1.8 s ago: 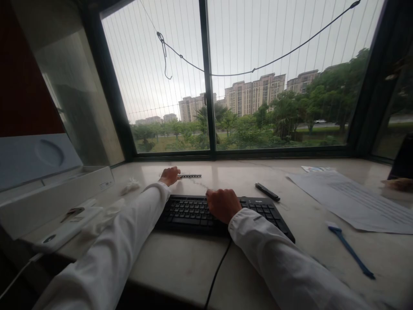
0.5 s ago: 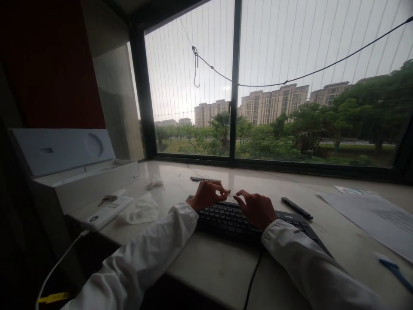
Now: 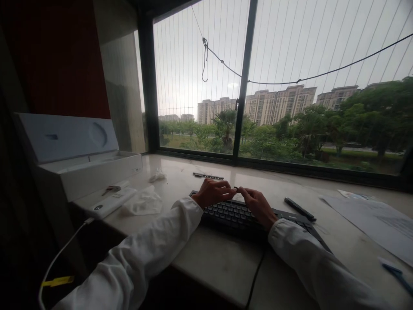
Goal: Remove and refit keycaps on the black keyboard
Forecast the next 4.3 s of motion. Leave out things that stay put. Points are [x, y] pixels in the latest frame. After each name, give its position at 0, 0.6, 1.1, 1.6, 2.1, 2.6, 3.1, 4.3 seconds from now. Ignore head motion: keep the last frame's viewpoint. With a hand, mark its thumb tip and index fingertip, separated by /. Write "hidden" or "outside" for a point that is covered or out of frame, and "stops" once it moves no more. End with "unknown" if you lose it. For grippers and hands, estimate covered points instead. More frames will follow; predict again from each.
small black keycap: [236, 189] [235, 189] [211, 194] [205, 198] stops
left hand: [233, 193]/[235, 192] [235, 193]/[238, 186] [211, 194]/[213, 191] [204, 200]/[207, 197] [204, 200]/[206, 197] [205, 201]/[206, 197] [207, 200]/[204, 197] [206, 204]/[203, 197]
right hand: [239, 188]/[234, 193] [239, 191]/[234, 191] [236, 199]/[233, 198] [235, 202]/[232, 201] stops

